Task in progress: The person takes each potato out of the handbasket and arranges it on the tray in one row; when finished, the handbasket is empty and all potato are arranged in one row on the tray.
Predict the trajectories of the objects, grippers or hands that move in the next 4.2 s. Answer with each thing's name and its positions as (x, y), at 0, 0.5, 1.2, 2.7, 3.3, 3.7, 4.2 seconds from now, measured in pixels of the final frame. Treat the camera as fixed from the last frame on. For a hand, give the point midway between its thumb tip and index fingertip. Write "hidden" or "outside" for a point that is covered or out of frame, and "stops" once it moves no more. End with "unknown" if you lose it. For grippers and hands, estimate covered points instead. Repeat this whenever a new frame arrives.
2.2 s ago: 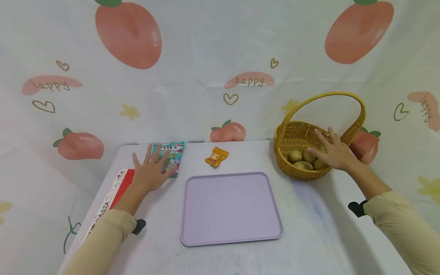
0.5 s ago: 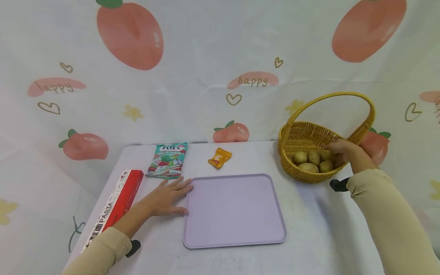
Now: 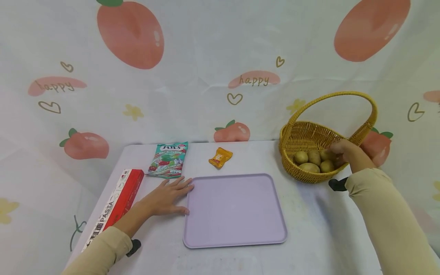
round yellow potato: (327, 153) (327, 151) (301, 151) (205, 184) (199, 184) stops

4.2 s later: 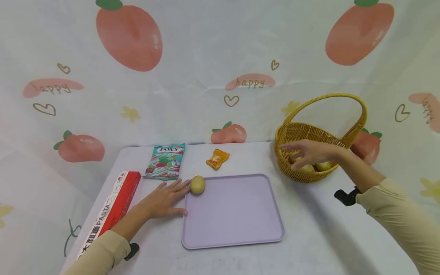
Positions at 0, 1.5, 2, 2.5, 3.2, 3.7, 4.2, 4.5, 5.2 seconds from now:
small round yellow potato: (322, 165) hidden hidden (320, 164) (296, 158) (253, 168) (221, 184) (215, 186) (212, 185)

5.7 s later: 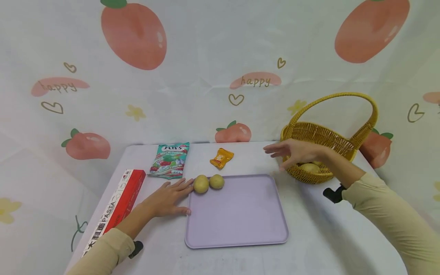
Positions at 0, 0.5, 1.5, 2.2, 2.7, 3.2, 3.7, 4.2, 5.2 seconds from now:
brownish oblong potato: (316, 158) (316, 158) (316, 158) (315, 158) (317, 159) (322, 157) (311, 157) (268, 171) (230, 183)
right hand: (270, 161) (307, 146) (317, 153) (314, 155) (317, 156) (321, 154) (308, 152) (265, 169) (229, 179)

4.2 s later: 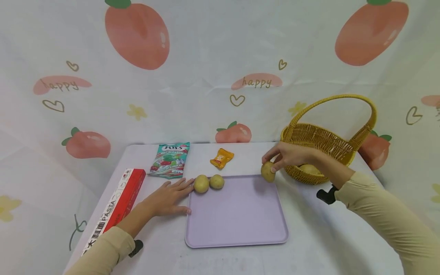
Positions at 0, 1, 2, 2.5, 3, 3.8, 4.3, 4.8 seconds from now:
brownish oblong potato: (268, 171) (231, 183) stops
large oval potato: (309, 170) (309, 170) (309, 170) (309, 170) (309, 169) (310, 168) (308, 163) (273, 172)
right hand: (266, 169) (230, 179) (305, 161) (310, 163) (308, 168) (307, 167) (305, 161) (271, 172)

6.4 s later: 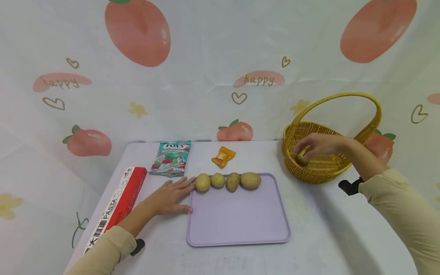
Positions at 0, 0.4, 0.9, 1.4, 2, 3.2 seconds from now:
small round yellow potato: (302, 158) (302, 158) (303, 157) (303, 157) (309, 152) (268, 179)
right hand: (298, 157) (306, 149) (304, 152) (304, 154) (307, 149) (268, 177)

